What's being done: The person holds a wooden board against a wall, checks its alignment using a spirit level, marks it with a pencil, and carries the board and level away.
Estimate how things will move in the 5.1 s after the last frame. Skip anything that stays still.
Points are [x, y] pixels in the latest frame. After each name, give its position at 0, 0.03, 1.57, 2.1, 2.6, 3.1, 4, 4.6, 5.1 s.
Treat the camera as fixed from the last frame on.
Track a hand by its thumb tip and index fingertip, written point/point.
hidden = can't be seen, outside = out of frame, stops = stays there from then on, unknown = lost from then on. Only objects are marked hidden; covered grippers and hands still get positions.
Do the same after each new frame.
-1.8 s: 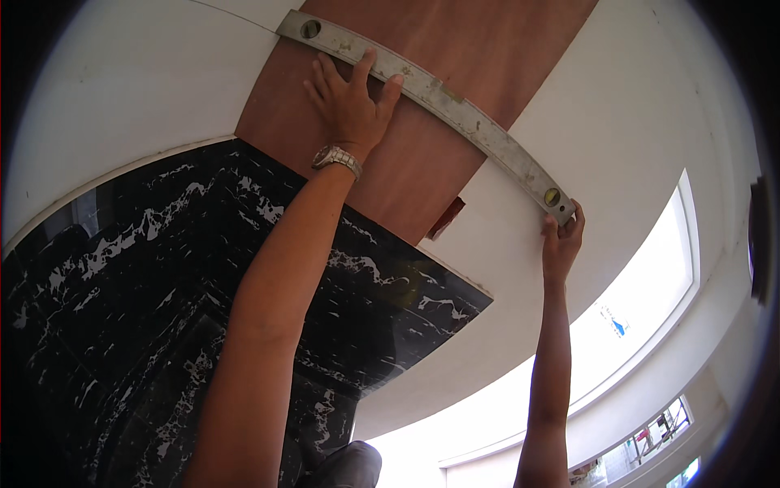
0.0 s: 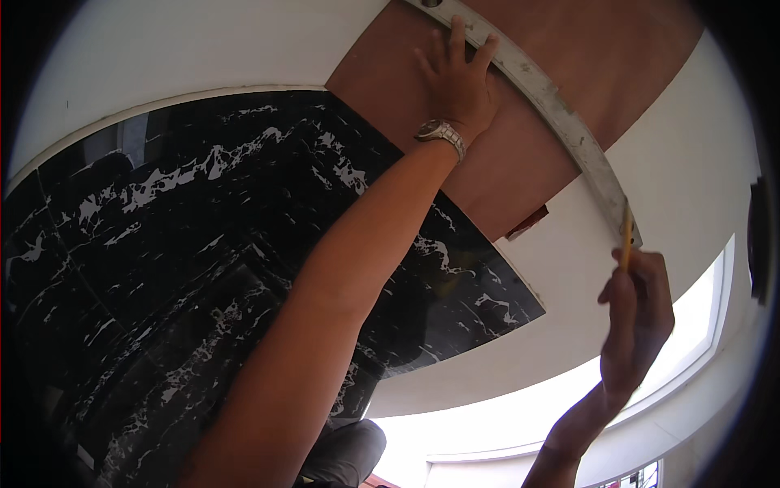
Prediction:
silver metal spirit level: [548, 100] [545, 99] [559, 119] [546, 114] [535, 104] [541, 109] [557, 85] [491, 30] outside
reddish-brown plywood board: [561, 61] [557, 59] [508, 127] [485, 123] [543, 56] [530, 51] [564, 27] [562, 20] [571, 26]
yellow pencil: [628, 234] [606, 205] hidden hidden hidden hidden hidden hidden hidden
left hand: [488, 71]/[494, 38] [485, 71]/[490, 38] [472, 67]/[490, 34] [433, 62]/[472, 34] [452, 69]/[484, 39] [435, 69]/[457, 19] [585, 86]/[539, 49] [509, 39]/[478, 23] [452, 7]/outside
right hand: [624, 320]/[620, 291] [606, 259]/[602, 240] unknown

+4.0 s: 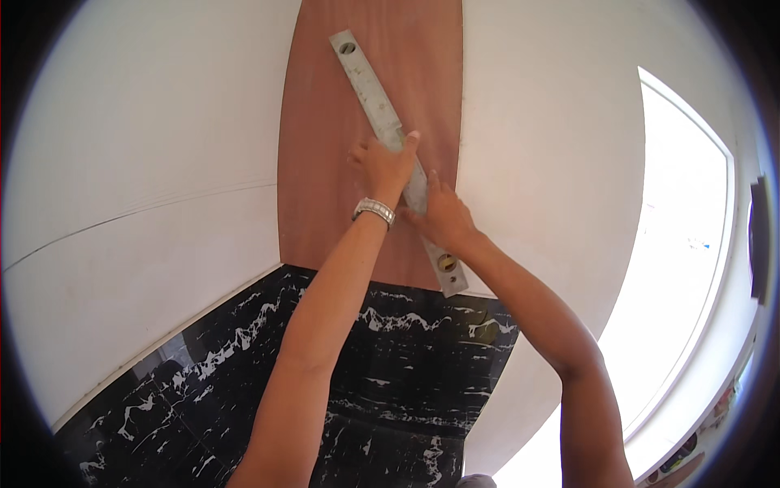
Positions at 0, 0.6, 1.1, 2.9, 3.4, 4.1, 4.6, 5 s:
silver metal spirit level: [400, 152] [336, 160] [291, 173] [598, 379] [617, 475] [574, 468] outside outside
reddish-brown plywood board: [372, 110] [374, 100] [375, 105] [675, 361] hidden hidden hidden hidden
left hand: [413, 136]/[376, 137] [347, 158]/[329, 161] [305, 168]/[285, 158] [609, 418]/[591, 370] outside [579, 479]/[579, 475] outside outside
right hand: [408, 208]/[438, 174] [446, 126]/[466, 126] [445, 92]/[464, 104] unknown

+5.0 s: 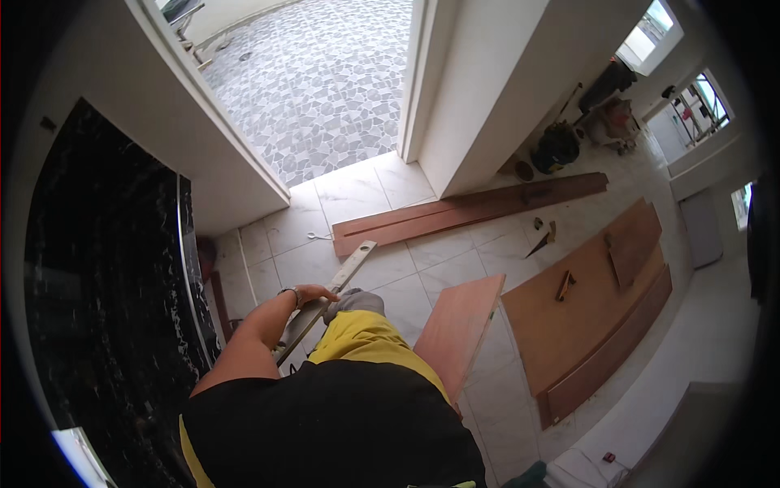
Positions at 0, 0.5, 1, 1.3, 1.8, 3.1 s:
silver metal spirit level: [322, 300] [323, 344] [249, 391] [186, 394] [173, 382] hidden
reddish-brown plywood board: [453, 342] [485, 287] [462, 289] [445, 314] [443, 360] [571, 306]
left hand: [335, 303]/[329, 304] [336, 353]/[329, 349] [288, 411]/[270, 406] [207, 401]/[192, 406] [183, 384]/[173, 394] [676, 129]/[689, 155]
right hand: [431, 404]/[440, 407] [469, 313]/[477, 306] [457, 313]/[465, 306] [472, 365]/[481, 360] [440, 413]/[450, 412] [546, 332]/[541, 343]

